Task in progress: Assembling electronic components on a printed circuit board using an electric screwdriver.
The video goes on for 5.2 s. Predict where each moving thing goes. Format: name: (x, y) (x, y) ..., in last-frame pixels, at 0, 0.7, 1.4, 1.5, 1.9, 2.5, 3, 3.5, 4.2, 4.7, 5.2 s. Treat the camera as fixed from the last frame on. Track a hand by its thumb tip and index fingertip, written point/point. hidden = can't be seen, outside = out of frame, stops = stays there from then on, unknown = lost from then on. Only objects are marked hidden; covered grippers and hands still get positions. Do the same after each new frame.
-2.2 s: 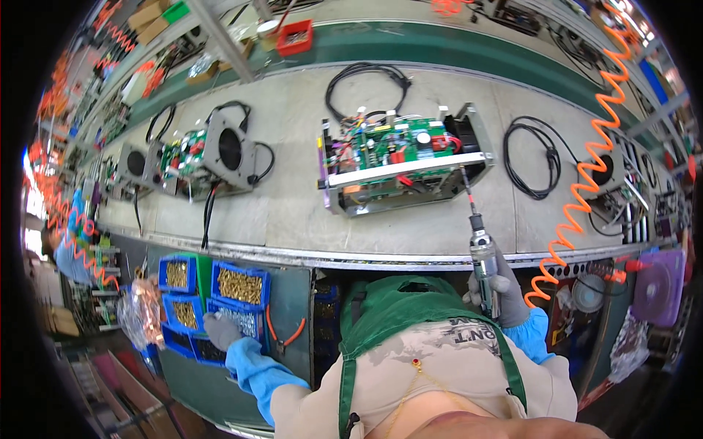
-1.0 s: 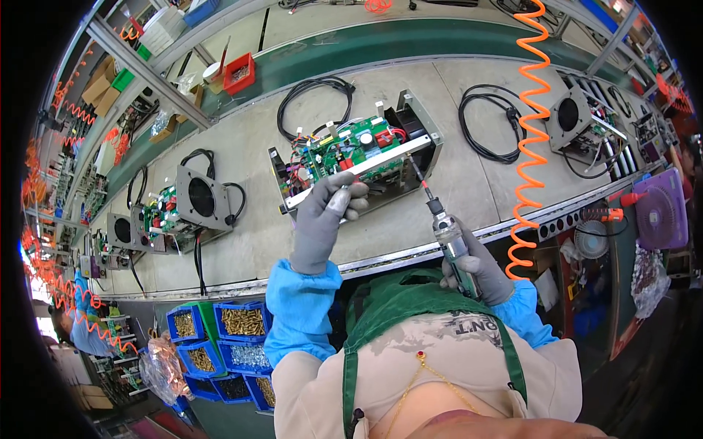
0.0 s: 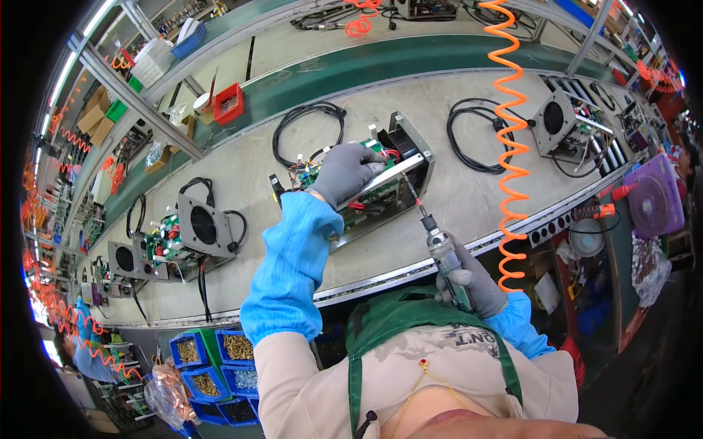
electric screwdriver: (444, 255) (445, 251) (446, 255) (447, 252) (446, 250) (452, 249) (454, 245) (419, 270) (401, 277) (388, 287) (392, 288)
left hand: (380, 167)/(381, 160) (393, 162)/(398, 158) (396, 175)/(397, 165) (396, 176)/(397, 165) (398, 180)/(398, 163) (406, 171)/(404, 162) (413, 186)/(411, 162) (229, 341)/(225, 342) (219, 345)/(208, 343) (296, 261)/(293, 250) (301, 258)/(296, 244)
right hand: (454, 277)/(442, 239) (452, 279)/(443, 237) (456, 281)/(451, 233) (455, 281)/(453, 233) (453, 283)/(452, 231) (462, 277)/(458, 230) (464, 267)/(467, 223) (445, 275)/(424, 276) (423, 290)/(403, 278) (408, 312)/(376, 267) (413, 315)/(382, 270)

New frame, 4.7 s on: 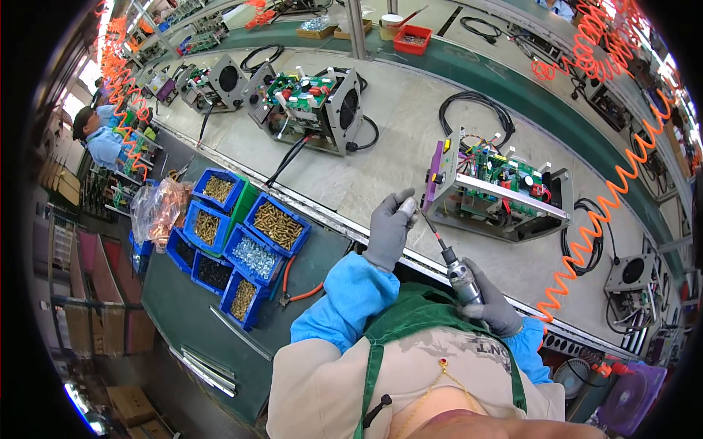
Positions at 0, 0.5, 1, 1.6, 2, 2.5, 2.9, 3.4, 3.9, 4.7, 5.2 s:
electric screwdriver: (464, 281) (467, 285) (462, 285) (456, 286) (458, 282) (452, 280) (467, 271) (462, 273) (487, 281) (502, 296) (499, 294)
brass screw: (418, 207) (425, 211) (415, 211) (406, 214) (408, 211) (400, 214) (426, 207) (410, 199) (453, 192) (507, 207) (513, 205)
left hand: (411, 202)/(412, 192) (421, 203)/(423, 189) (405, 204)/(412, 193) (398, 207)/(403, 198) (400, 204)/(405, 195) (396, 211)/(403, 198) (243, 295)/(242, 298) (258, 256)/(254, 255) (239, 249)/(232, 241) (497, 178)/(505, 178) (504, 191)/(507, 192)
right hand: (465, 313)/(464, 260) (469, 317)/(466, 265) (467, 315)/(464, 262) (460, 317)/(454, 267) (459, 315)/(458, 263) (460, 308)/(453, 258) (475, 299)/(471, 250) (468, 304)/(463, 253) (488, 318)/(487, 264) (489, 320)/(511, 281) (503, 316)/(497, 286)

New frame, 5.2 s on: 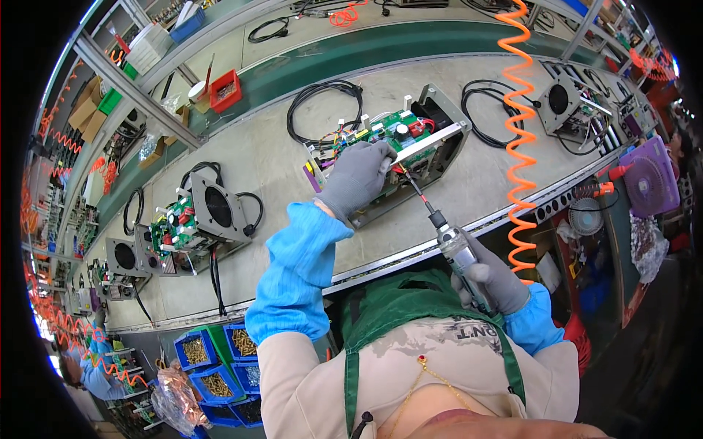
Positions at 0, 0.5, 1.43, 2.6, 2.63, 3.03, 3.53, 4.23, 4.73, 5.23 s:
right hand: (475, 267)/(452, 239) (483, 253)/(457, 243) (468, 263)/(445, 227) (461, 267)/(440, 233) (460, 267)/(440, 233) (457, 267)/(440, 233) (456, 269)/(442, 229) stops

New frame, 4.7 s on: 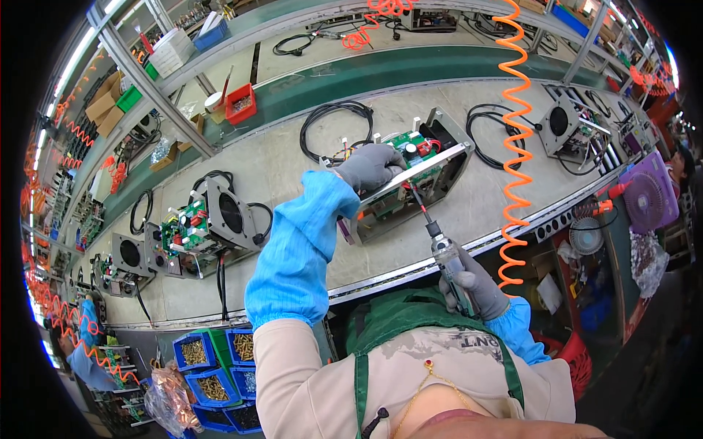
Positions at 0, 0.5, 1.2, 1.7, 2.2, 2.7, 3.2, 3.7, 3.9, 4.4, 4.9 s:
electric screwdriver: (447, 258) (447, 258) (453, 254) (451, 253) (450, 254) (451, 254) (455, 269) (511, 276) (522, 266) (513, 248) hidden
left hand: (396, 172)/(400, 169) (396, 178)/(401, 169) (399, 189)/(402, 171) (400, 188)/(403, 168) (400, 190)/(399, 168) (404, 191)/(405, 154) (442, 270)/(459, 242) (448, 269)/(444, 268) (454, 270)/(449, 270) (445, 272)/(440, 274) (299, 240)/(304, 244)
right hand: (459, 279)/(444, 245) (458, 282)/(446, 243) (462, 284)/(456, 236) (459, 283)/(454, 235) (459, 284)/(453, 235) (459, 285)/(454, 237) (465, 297)/(451, 255) (526, 294)/(505, 268) (531, 276)/(524, 263) (512, 245)/(519, 241) (458, 186)/(464, 178)

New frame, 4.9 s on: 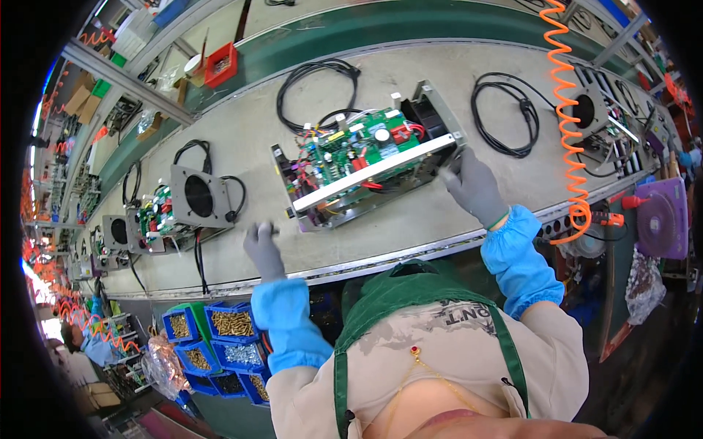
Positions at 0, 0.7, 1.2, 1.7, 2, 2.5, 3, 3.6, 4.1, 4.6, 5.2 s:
metal chassis with green circuit board: (366, 158) (376, 152) (426, 129) (421, 132) (408, 144) (392, 156) stops
left hand: (265, 225)/(271, 227) (288, 170)/(293, 158) (385, 213)/(386, 187) (366, 86)/(368, 76) (345, 110)/(340, 102) (329, 211)/(321, 206) (385, 213)/(383, 203) (437, 133)/(429, 125) (333, 212)/(330, 199) (447, 209)/(449, 186) (442, 206)/(451, 185)
right hand: (446, 175)/(456, 166) (456, 132)/(465, 121) (452, 84)/(452, 62) (452, 225)/(468, 212) (448, 220)/(462, 211) (461, 138)/(465, 116) (463, 153)/(448, 140) (459, 134)/(454, 128) (456, 131)/(453, 127) (456, 134)/(454, 129) (455, 138)/(452, 132)

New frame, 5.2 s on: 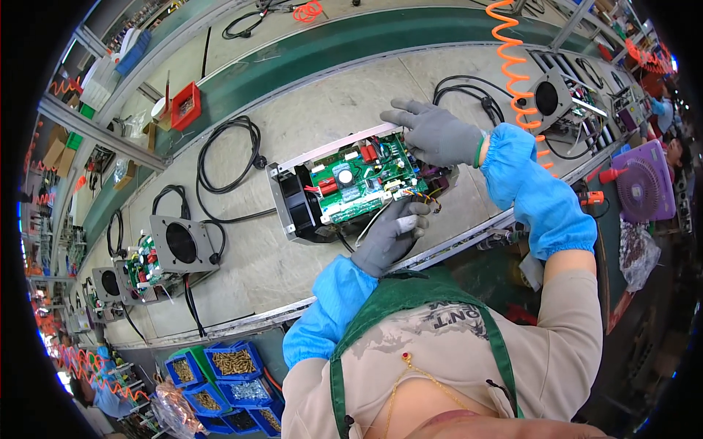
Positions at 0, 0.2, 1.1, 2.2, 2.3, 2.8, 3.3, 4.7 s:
left hand: (414, 221)/(421, 199) (415, 223)/(422, 200) (386, 240)/(391, 227) (409, 212)/(406, 194) (416, 175)/(410, 161) (419, 156)/(416, 146) (416, 153)/(411, 147) (327, 289)/(319, 279)
right hand: (419, 151)/(414, 146) (418, 150)/(414, 146) (433, 135)/(428, 130) (441, 161)/(438, 152) (436, 161)/(433, 152) (430, 157)/(426, 146) (426, 154)/(426, 144) (478, 240)/(481, 227)

